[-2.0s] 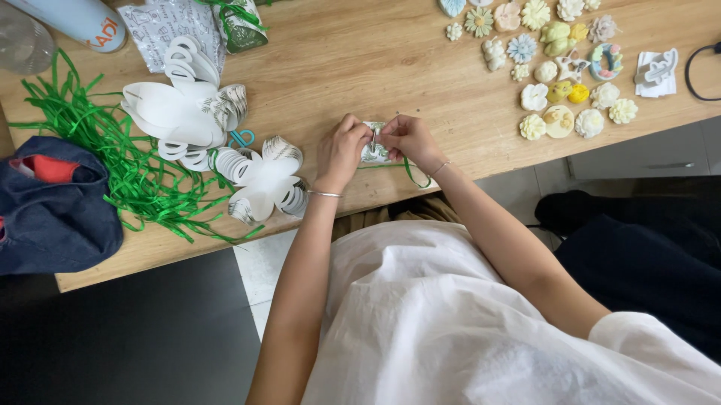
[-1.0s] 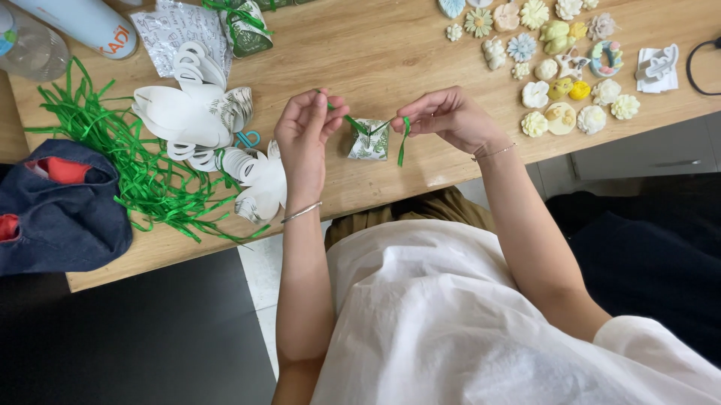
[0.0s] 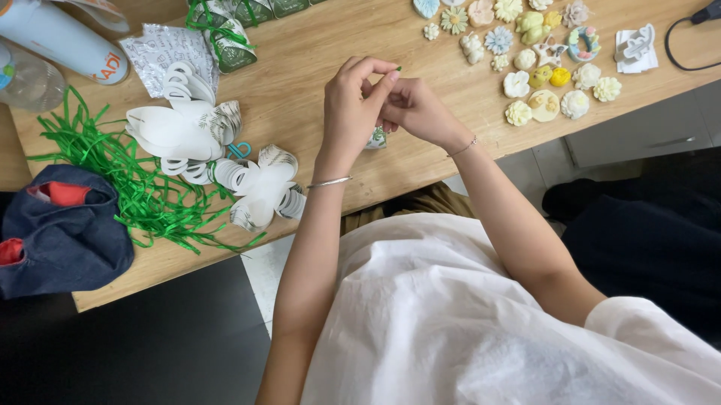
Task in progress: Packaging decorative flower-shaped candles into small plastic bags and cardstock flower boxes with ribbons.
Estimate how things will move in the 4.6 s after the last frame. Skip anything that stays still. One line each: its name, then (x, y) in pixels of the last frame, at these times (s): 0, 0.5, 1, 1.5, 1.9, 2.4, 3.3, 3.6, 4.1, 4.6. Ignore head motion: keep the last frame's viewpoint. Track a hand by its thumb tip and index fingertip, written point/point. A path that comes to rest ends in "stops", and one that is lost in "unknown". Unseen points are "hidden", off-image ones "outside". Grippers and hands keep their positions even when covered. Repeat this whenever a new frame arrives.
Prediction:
green and white patterned gift box: (375, 138) (375, 138) (375, 138) (375, 138) (375, 138) (375, 138) (380, 125) (378, 120) (371, 134) (364, 135)
green satin ribbon: (389, 81) (399, 90) (381, 112) (387, 120) (381, 121) (382, 120) (383, 124) (382, 121) (374, 131) (362, 131)
left hand: (395, 76)/(392, 70) (382, 102)/(377, 96) (379, 103)/(374, 109) (386, 109)/(379, 113) (373, 107)/(373, 110) (384, 173)/(372, 172) (383, 212)/(376, 211) (387, 162)/(359, 139) (368, 136)/(363, 128) (363, 132)/(358, 128)
right hand: (377, 101)/(374, 108) (388, 90)/(385, 119) (389, 115)/(393, 79) (393, 116)/(396, 95) (390, 122)/(379, 110) (387, 59)/(394, 64) (391, 34)/(398, 40) (400, 94)/(371, 63) (383, 140)/(374, 125) (364, 138)/(363, 127)

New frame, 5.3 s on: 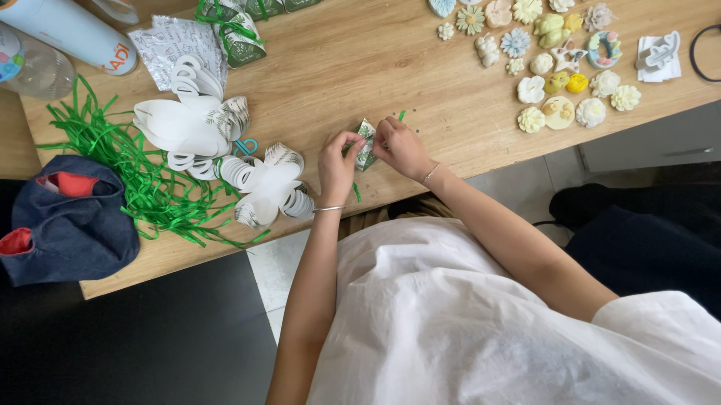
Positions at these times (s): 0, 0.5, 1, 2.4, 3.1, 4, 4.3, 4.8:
green and white patterned gift box: (365, 145) (366, 143) (369, 145) (378, 135) stops
green satin ribbon: (365, 142) (366, 139) (368, 141) (375, 113) stops
left hand: (363, 141)/(358, 140) (355, 146)/(350, 144) (346, 140)/(355, 142) (373, 116)/(370, 109) (378, 115)/(371, 111) (379, 117)/(368, 114) (380, 119)/(371, 112) (375, 121)/(376, 114)
right hand: (375, 145)/(381, 140) (381, 138)/(389, 134) (380, 133)/(380, 146) (388, 103)/(380, 103) (388, 107)/(380, 103) (383, 118)/(384, 107) (381, 109)/(378, 112) (380, 103)/(377, 106)

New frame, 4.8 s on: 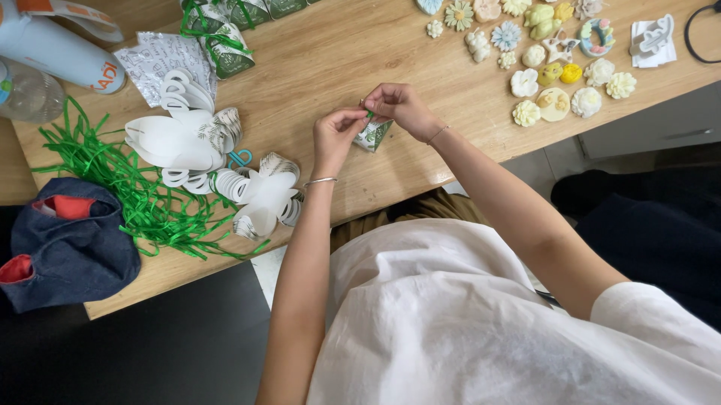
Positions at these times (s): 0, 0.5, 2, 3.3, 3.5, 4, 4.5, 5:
green and white patterned gift box: (373, 133) (371, 132) (372, 127) (374, 140) (366, 126) (273, 41) (262, 45) (251, 54)
green satin ribbon: (370, 115) (368, 115) (369, 114) (378, 129) (369, 123) (281, 44) (268, 44) (249, 43)
left hand: (366, 119)/(366, 112) (361, 124)/(363, 117) (367, 136)/(361, 135) (370, 137)/(361, 128) (357, 123)/(356, 115) (265, 35)/(269, 31) (251, 37)/(255, 27) (228, 133)/(182, 114)
right hand: (369, 101)/(367, 104) (366, 97)/(363, 100) (381, 94)/(390, 79) (424, 141)/(425, 137) (431, 153)/(429, 149) (428, 149)/(428, 147) (424, 150)/(426, 149) (422, 150)/(424, 150)

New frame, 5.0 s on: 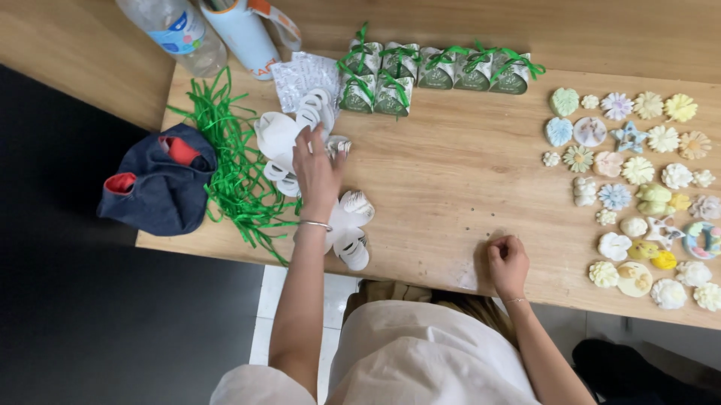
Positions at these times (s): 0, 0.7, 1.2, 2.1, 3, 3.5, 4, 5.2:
white flower-shaped cardstock box blank: (288, 141) (286, 140) (459, 202) stops
small printed clear plastic bag: hidden hidden hidden (297, 74) (429, 215) (488, 222) (471, 223) (482, 207)
left hand: (344, 155)/(320, 124) (297, 142)/(285, 148) (460, 250)/(452, 246) (281, 76)/(247, 55) (422, 170)/(411, 179) (454, 174)/(483, 181) (470, 222)/(470, 168) (493, 243)/(480, 239)
right hand: (494, 246)/(496, 246) (490, 249)/(491, 247) (491, 252)/(492, 249) (487, 251)/(488, 252) (542, 201)/(543, 184) (494, 211)/(511, 195) (493, 211)/(496, 210) (466, 225)/(466, 203)

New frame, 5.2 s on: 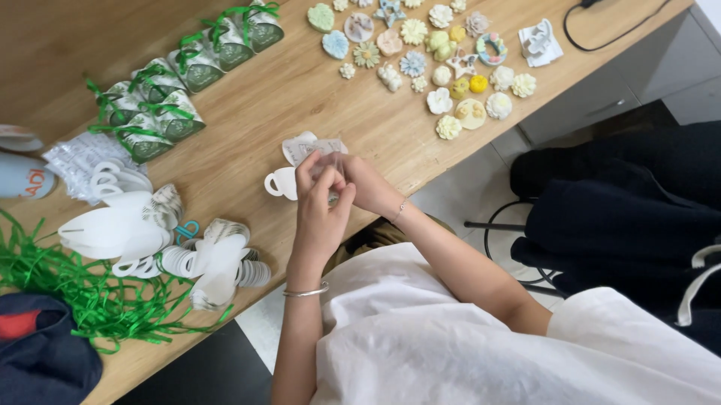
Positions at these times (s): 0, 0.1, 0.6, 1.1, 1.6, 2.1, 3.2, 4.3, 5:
small printed clear plastic bag: (326, 161) (333, 167) (356, 206) (335, 205) (340, 203) (361, 192) (351, 210) (328, 225) (303, 211)
pale yellow flower-shaped candle: (448, 127) (448, 127) (448, 127) (443, 127) (435, 121) (343, 141) (325, 148) (314, 116) (309, 131)
left hand: (350, 186)/(340, 190) (355, 190)/(343, 192) (360, 234)/(336, 174) (350, 227)/(313, 176) (351, 226)/(318, 177) (365, 214)/(347, 172) (356, 231)/(336, 190) (342, 242)/(310, 205) (327, 219)/(284, 200)
right hand: (329, 184)/(317, 165) (334, 182)/(322, 166) (349, 227)/(338, 208) (435, 136)/(461, 134) (428, 130)/(445, 122) (354, 159)/(351, 125) (338, 164)/(332, 131) (342, 103)/(321, 94) (339, 126)/(317, 95)

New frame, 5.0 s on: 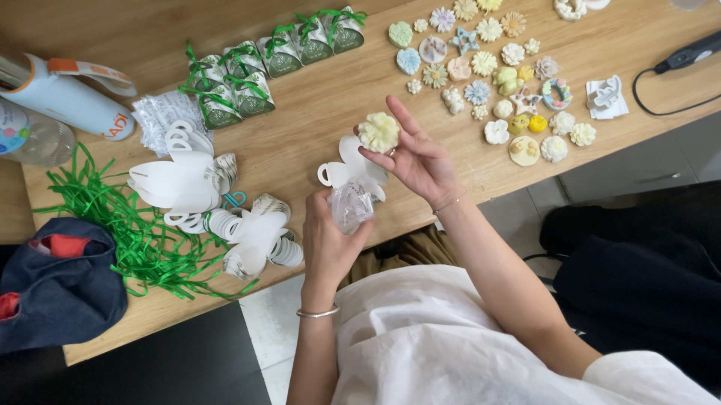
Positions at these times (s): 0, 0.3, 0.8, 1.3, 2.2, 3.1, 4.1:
small printed clear plastic bag: (350, 207) (352, 206) (351, 202) (357, 200) (344, 197) (395, 193) (377, 180)
pale yellow flower-shaped candle: (379, 132) (382, 136) (383, 163) (362, 172) (367, 187) (376, 197) (378, 187)
left hand: (372, 219)/(335, 193) (373, 216)/(337, 192) (369, 217)/(328, 187) (372, 216)/(327, 177) (320, 193)/(314, 176) (384, 189)/(387, 175) (360, 174)/(355, 170)
right hand: (405, 132)/(388, 100) (402, 132)/(384, 111) (384, 132)/(368, 150) (371, 195)/(361, 156) (380, 204)/(370, 169) (393, 193)/(380, 172) (403, 156)/(410, 119)

